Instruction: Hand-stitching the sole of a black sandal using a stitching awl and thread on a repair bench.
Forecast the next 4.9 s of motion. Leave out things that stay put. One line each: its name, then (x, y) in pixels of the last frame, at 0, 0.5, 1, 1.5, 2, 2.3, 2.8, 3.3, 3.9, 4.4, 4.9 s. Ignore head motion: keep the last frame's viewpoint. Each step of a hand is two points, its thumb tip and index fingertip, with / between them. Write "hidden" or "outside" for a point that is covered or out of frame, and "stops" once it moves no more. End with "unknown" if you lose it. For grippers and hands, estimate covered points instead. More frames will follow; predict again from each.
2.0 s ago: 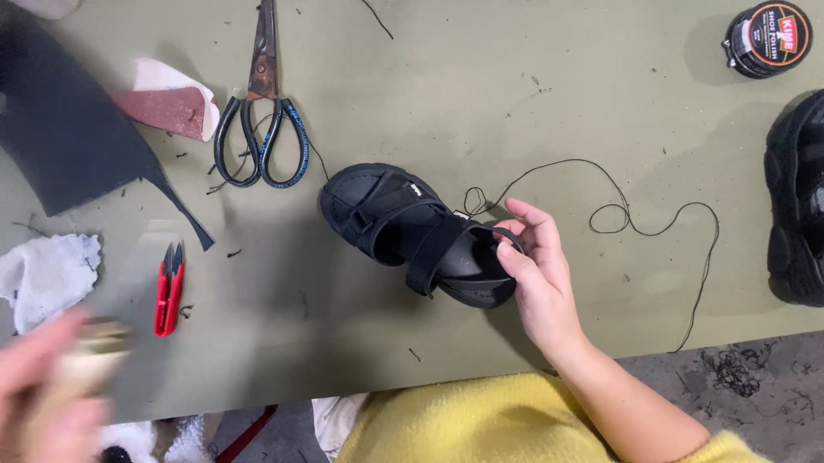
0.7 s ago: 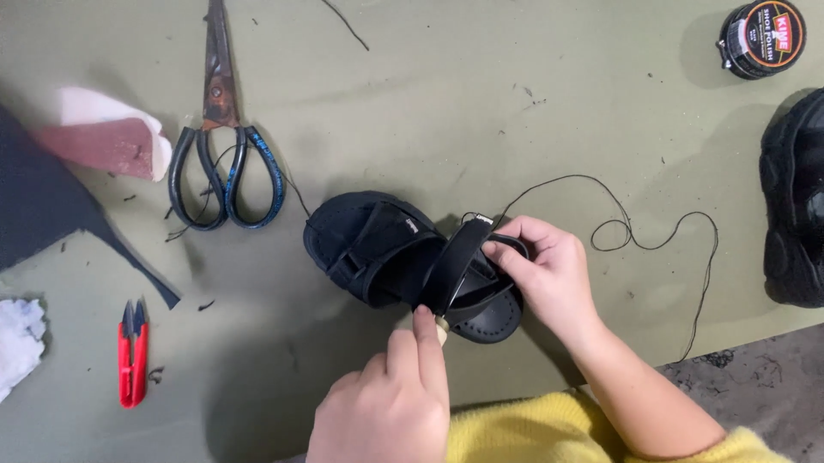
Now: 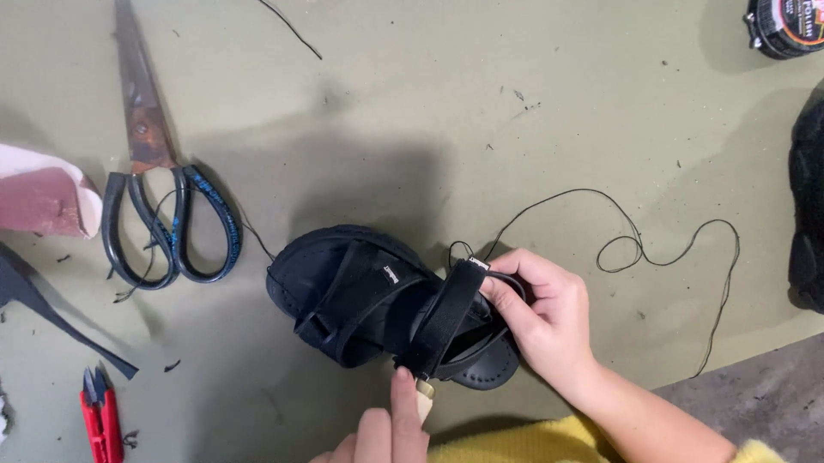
black strap sandal: (393, 306) (396, 295) (398, 297) (395, 298) (399, 302) (401, 305) (408, 305) (413, 306) (411, 317) (393, 320) (390, 322)
wooden-handled stitching awl: (422, 401) (429, 380) (436, 355) (444, 326) (414, 365) (422, 398) (428, 394) (401, 392) (414, 405) (408, 393) (398, 391)
right hand: (483, 278)/(485, 285) (484, 281)/(486, 282) (484, 283)/(491, 287) (484, 284)/(489, 292) (485, 292)/(492, 299) (488, 293)/(489, 302) (491, 297)/(487, 299) (500, 388)/(495, 308) (499, 354)/(509, 304) (494, 360)/(490, 319) (487, 370)/(483, 323)

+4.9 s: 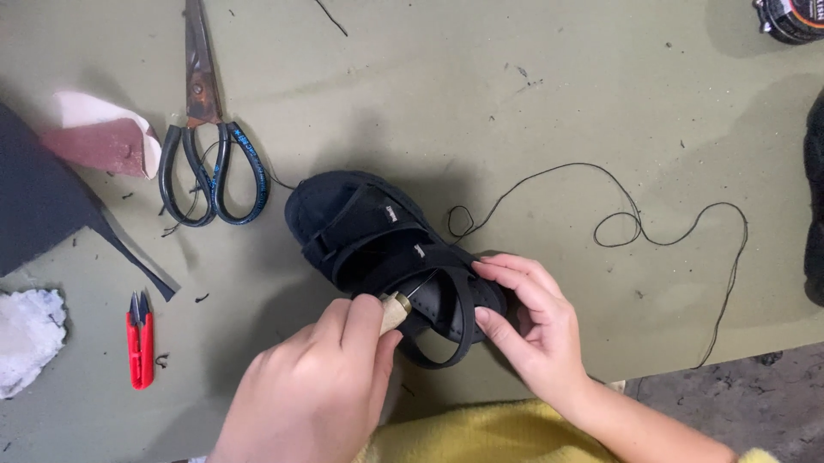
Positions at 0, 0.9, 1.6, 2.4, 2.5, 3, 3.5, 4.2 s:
black strap sandal: (393, 260) (432, 231) (429, 236) (423, 237) (425, 236) (417, 247) (404, 251) (412, 239)
wooden-handled stitching awl: (391, 313) hidden (378, 355) (387, 340) (384, 344) (370, 347) (384, 332) (360, 374)

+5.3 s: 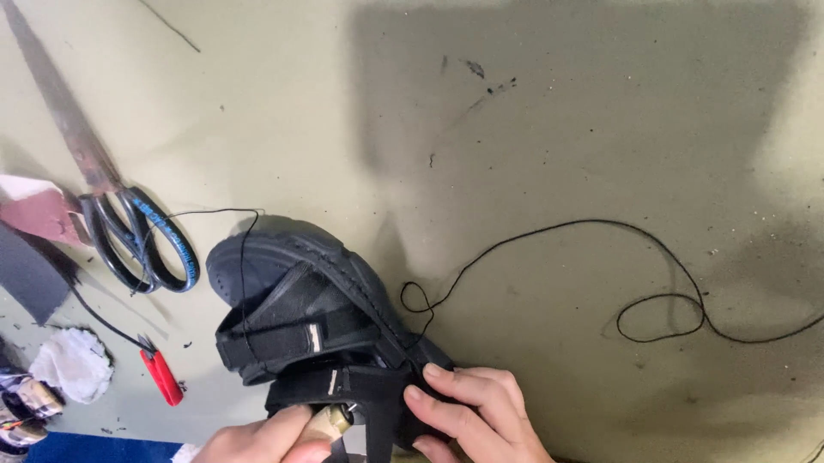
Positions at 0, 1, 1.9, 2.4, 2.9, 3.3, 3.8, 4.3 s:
black strap sandal: (328, 345) (322, 350) (320, 337) (322, 335) (325, 339) (322, 340) (321, 370) (301, 412)
wooden-handled stitching awl: (324, 426) (307, 430) (332, 424) (342, 421) (355, 415) (350, 409) (323, 440) outside
left hand: (326, 442)/(309, 433) (334, 428)/(302, 396) unknown
right hand: (415, 423)/(410, 394) (405, 427)/(402, 403) (414, 411)/(404, 385) (415, 411)/(406, 384) (416, 414)/(406, 388) (402, 423)/(407, 398) (403, 454)/(409, 406) outside/(407, 434)

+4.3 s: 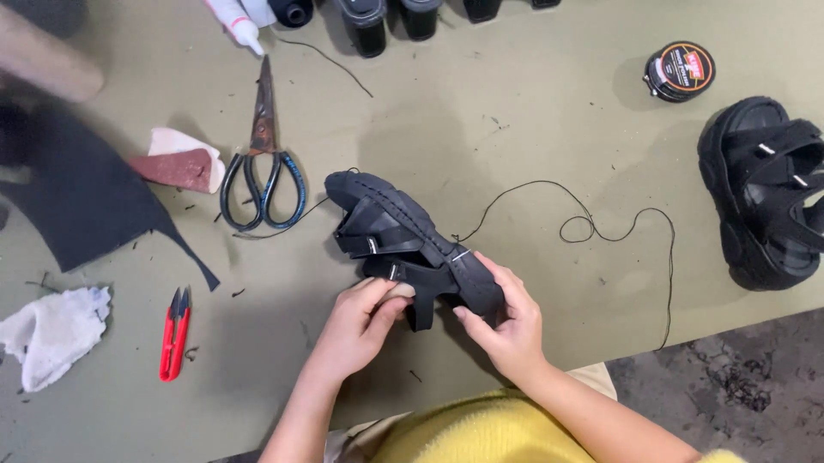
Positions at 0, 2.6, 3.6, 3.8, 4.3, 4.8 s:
black strap sandal: (415, 250) (414, 265) (417, 274) (413, 271) (399, 243) (396, 242)
wooden-handled stitching awl: (400, 291) (375, 324) (375, 324) (388, 310) (385, 285) (383, 285)
left hand: (399, 298)/(410, 297) (436, 411)/(439, 405) (379, 365)/(356, 379) (404, 344)/(367, 333) (389, 302)/(384, 280) (384, 301)/(366, 305)
right hand: (457, 309)/(477, 258) (453, 322)/(468, 271) (451, 332)/(468, 277) (449, 328)/(466, 273) (437, 301)/(451, 244) (497, 224)/(475, 212)

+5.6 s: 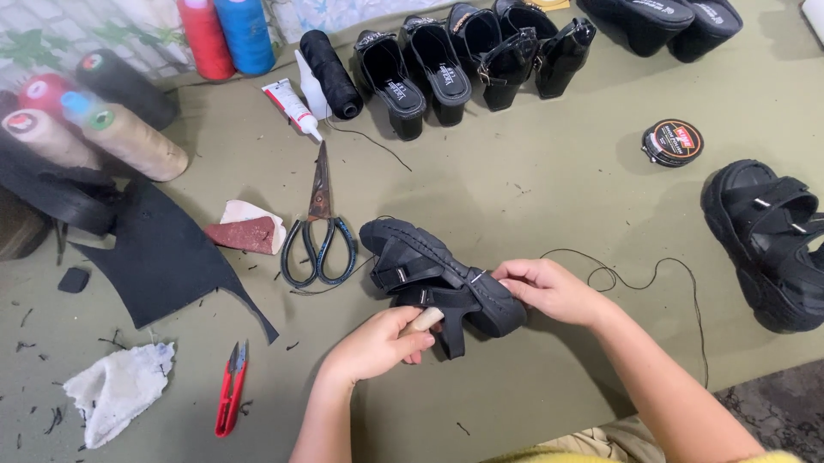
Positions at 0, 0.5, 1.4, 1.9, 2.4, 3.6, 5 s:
black strap sandal: (440, 279) (438, 280) (438, 282) (437, 283) (436, 282) (437, 281) (439, 254)
wooden-handled stitching awl: (425, 320) (425, 321) (425, 321) (424, 322) (424, 322) (424, 320) (452, 288)
long black thread: (561, 250) (577, 254) (595, 160) (610, 156) (530, 249) (499, 266) (623, 279)
left hand: (430, 336)/(435, 336) (431, 337)/(429, 343) (429, 338)/(421, 345) (428, 338)/(421, 346) (430, 338)/(423, 343) (430, 338)/(422, 344) (462, 296)/(465, 302)
right hand: (502, 283)/(495, 294) (584, 246)/(588, 262) (615, 145)/(613, 158) (626, 146)/(616, 155) (512, 222)/(509, 213) (493, 278)/(495, 265) (497, 259)/(500, 227)

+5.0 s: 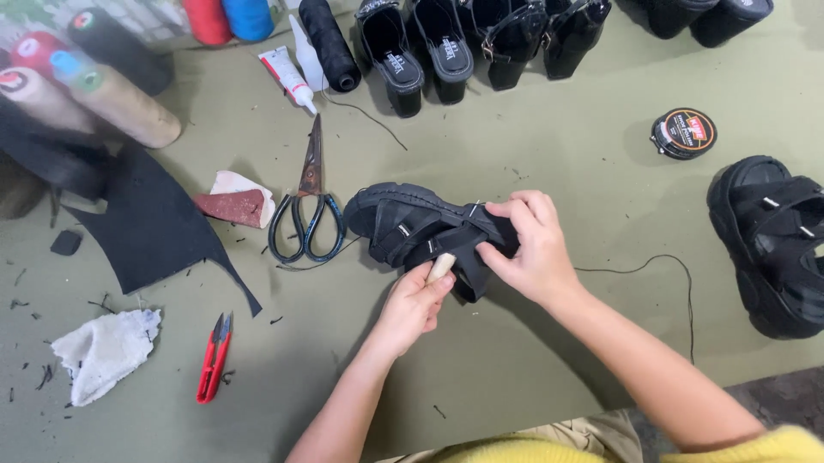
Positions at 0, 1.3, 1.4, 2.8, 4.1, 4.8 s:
wooden-handled stitching awl: (440, 269) (454, 255) (451, 257) (454, 277) (451, 286) (448, 292)
left hand: (450, 278)/(452, 284) (451, 264)/(464, 282) (452, 268)/(460, 285) (445, 279)/(463, 297) (438, 289)/(458, 305) (437, 294)/(457, 311)
right hand: (487, 242)/(491, 209) (485, 221)/(495, 203) (489, 221)/(495, 206) (494, 223)/(487, 210) (488, 225)/(479, 209) (486, 225)/(477, 210)

